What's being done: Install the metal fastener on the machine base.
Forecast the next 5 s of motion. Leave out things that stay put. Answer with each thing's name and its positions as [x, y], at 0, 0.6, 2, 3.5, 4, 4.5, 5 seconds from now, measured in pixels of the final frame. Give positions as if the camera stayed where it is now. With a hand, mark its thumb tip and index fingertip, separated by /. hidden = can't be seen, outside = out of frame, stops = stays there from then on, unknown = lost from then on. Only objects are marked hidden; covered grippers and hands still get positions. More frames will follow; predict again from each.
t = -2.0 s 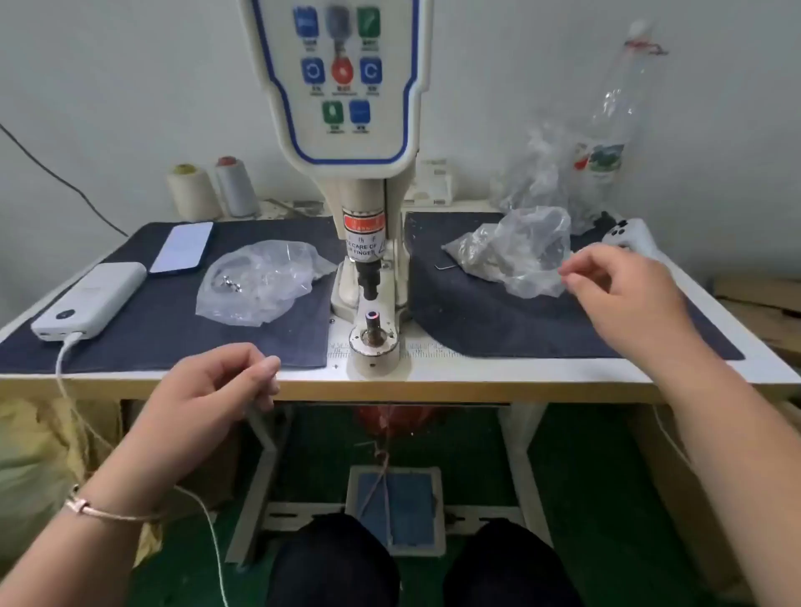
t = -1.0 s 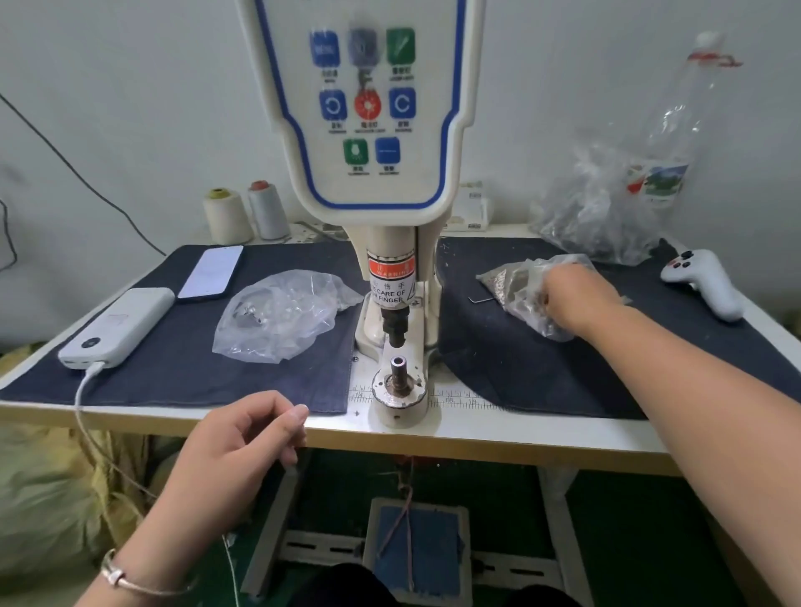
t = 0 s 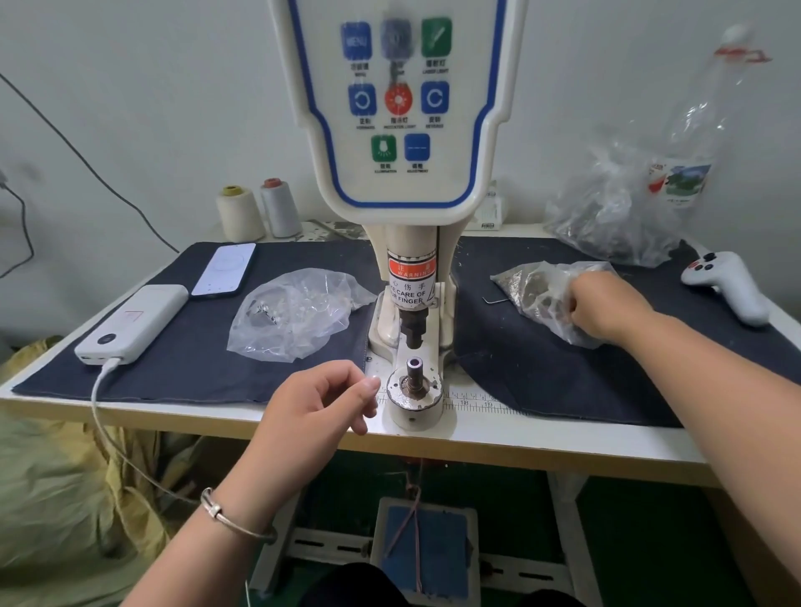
small metal rivet tack: hidden [612, 279] [419, 390] [416, 351] stops
left hand: [372, 376]/[370, 412] [380, 383]/[376, 422] [419, 395]/[419, 390] [361, 392]/[367, 363] stops
right hand: [565, 316]/[590, 302] [615, 282]/[609, 286] [434, 390]/[411, 395] [413, 356]/[417, 360] [419, 352]/[414, 354] stops

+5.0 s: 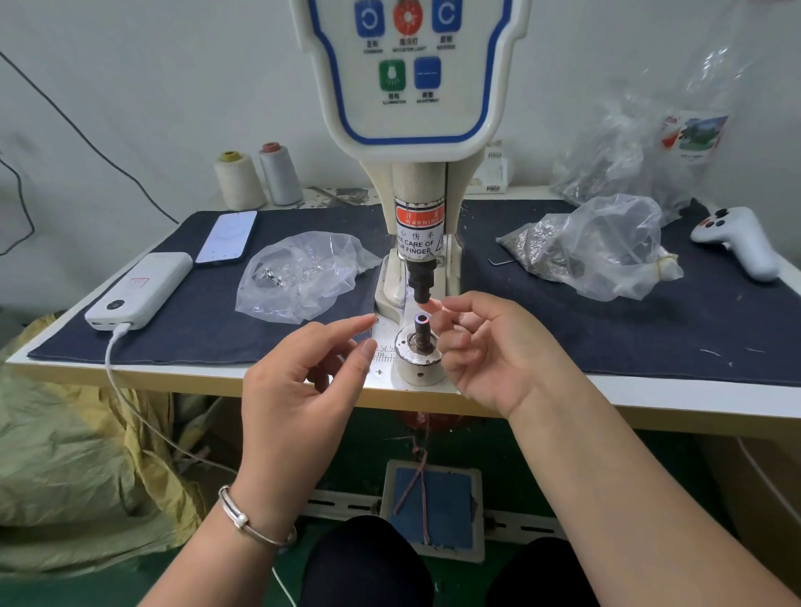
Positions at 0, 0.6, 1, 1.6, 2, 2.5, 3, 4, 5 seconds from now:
small round metal fastener cap: hidden hidden hidden hidden hidden hidden hidden [406, 346] [425, 357]
left hand: [371, 344]/[375, 314] [369, 346]/[376, 319] [348, 339]/[356, 328] [264, 290]/[276, 276] [269, 278]/[274, 277] [271, 281]/[276, 278] [274, 282]/[278, 277] [403, 357]/[406, 361] [426, 360]/[431, 364]
right hand: [432, 309]/[419, 310] [444, 312]/[419, 307] [442, 313]/[418, 311] [453, 315]/[427, 315] [490, 312]/[469, 306] [498, 318]/[475, 312] [492, 323]/[470, 318] [435, 360]/[427, 334] [423, 366]/[420, 357]

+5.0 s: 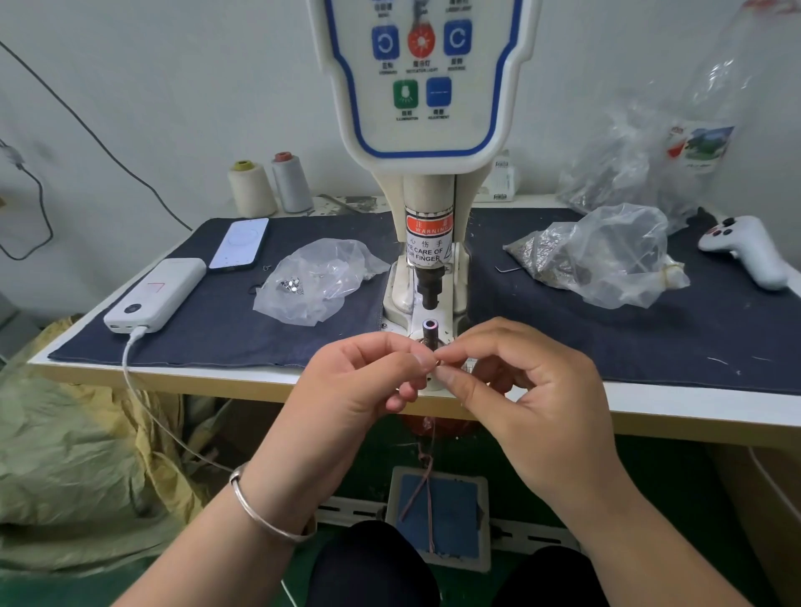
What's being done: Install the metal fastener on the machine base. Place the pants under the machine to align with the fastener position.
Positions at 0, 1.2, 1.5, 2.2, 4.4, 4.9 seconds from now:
small round metal fastener cap: [434, 360] [440, 347] [412, 327] [433, 322] [431, 329] [431, 329]
left hand: [435, 363]/[439, 368] [433, 346]/[433, 346] [406, 328]/[411, 331] [428, 319]/[432, 322] outside outside
right hand: [432, 370]/[429, 361] [443, 340]/[435, 359] [459, 336]/[448, 351] [480, 350]/[464, 361] [273, 564]/[282, 581] outside

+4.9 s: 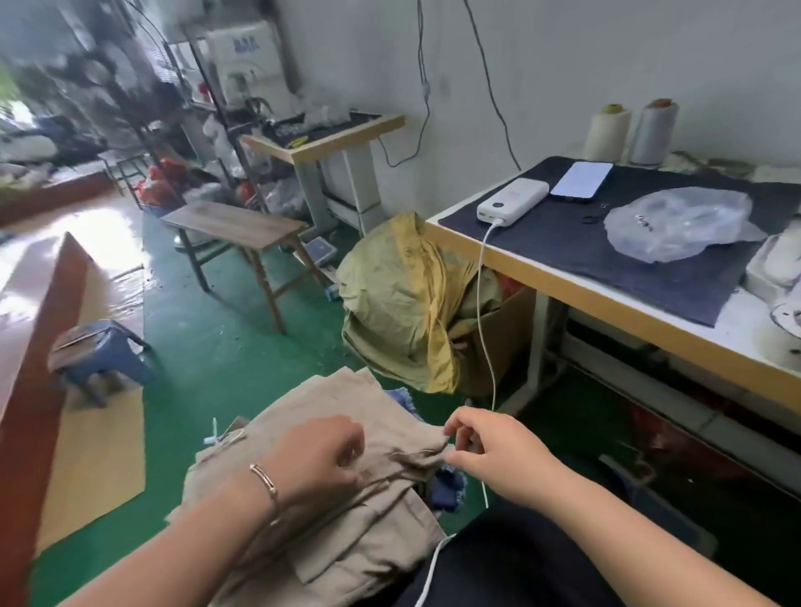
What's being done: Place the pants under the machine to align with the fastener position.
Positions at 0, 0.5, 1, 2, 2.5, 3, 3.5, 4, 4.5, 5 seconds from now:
beige pants: [328, 451] [315, 476] [347, 488] [534, 390] outside outside outside outside outside outside
left hand: [371, 462]/[364, 441] [353, 409]/[353, 406] [320, 433]/[292, 438] [578, 259]/[599, 254] [631, 466]/[648, 464] outside [766, 502]/outside [780, 408]/outside outside/[796, 469] outside
right hand: [441, 450]/[441, 434] [387, 451]/[382, 358] [450, 463]/[441, 450] [587, 349]/[583, 306] outside outside outside outside outside outside

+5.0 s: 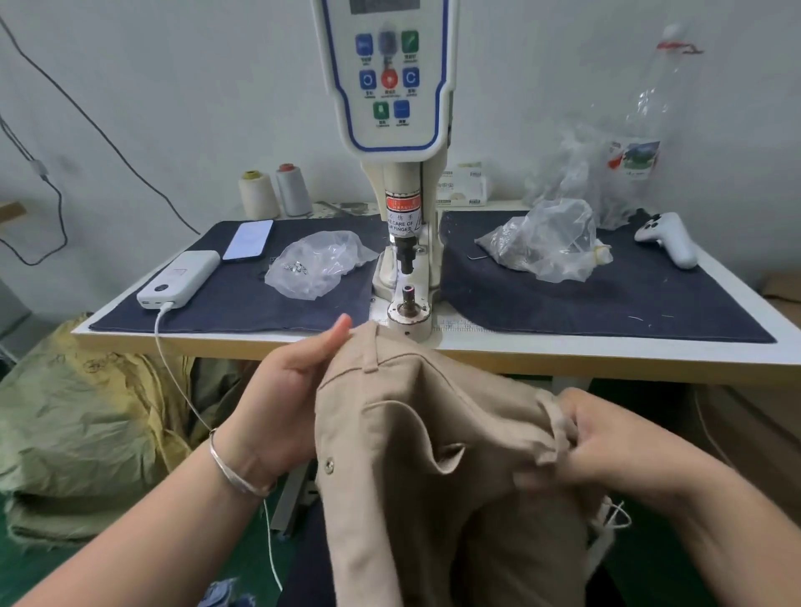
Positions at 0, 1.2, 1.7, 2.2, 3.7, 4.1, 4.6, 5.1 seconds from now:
beige pants: [451, 476] [477, 487] [474, 496] [475, 437] [458, 440] [456, 446] [457, 437] [457, 439]
left hand: [358, 313]/[407, 342] [400, 402]/[418, 370] [404, 515]/[392, 473] [391, 410]/[403, 361] [369, 384]/[374, 418] [394, 408]/[386, 426] [379, 408]/[392, 385] [385, 360]/[377, 359]
right hand: [514, 498]/[508, 471] [530, 381]/[500, 348] [531, 467]/[549, 419] [538, 368]/[522, 353] [519, 383]/[500, 414] [520, 409]/[480, 371] [524, 415]/[485, 359] [519, 400]/[487, 377]

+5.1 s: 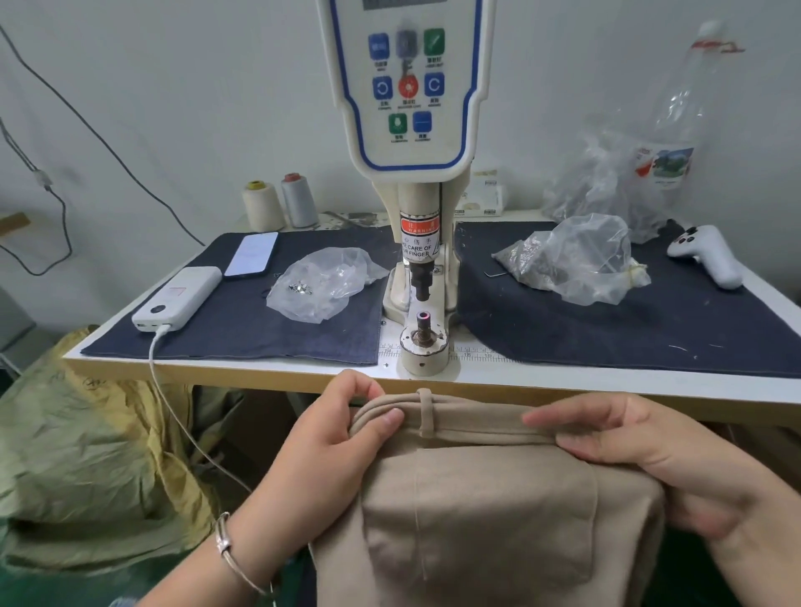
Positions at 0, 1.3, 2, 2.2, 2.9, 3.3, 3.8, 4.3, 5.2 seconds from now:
beige pants: [488, 513] [451, 411] [445, 411] stops
left hand: [400, 407]/[391, 409] [415, 287]/[397, 324] [393, 297]/[376, 324] [392, 299]/[385, 321] [398, 295]/[393, 320] [391, 298]/[401, 317] [390, 300]/[375, 338] [395, 300]/[382, 334] [401, 308]/[389, 333]
right hand: [566, 473]/[520, 431] [501, 313]/[473, 316] [486, 317]/[460, 304] [480, 318]/[460, 301] [476, 310]/[463, 297] [489, 314]/[471, 304] [490, 314]/[469, 304] [490, 311]/[471, 303] [478, 316]/[471, 304]

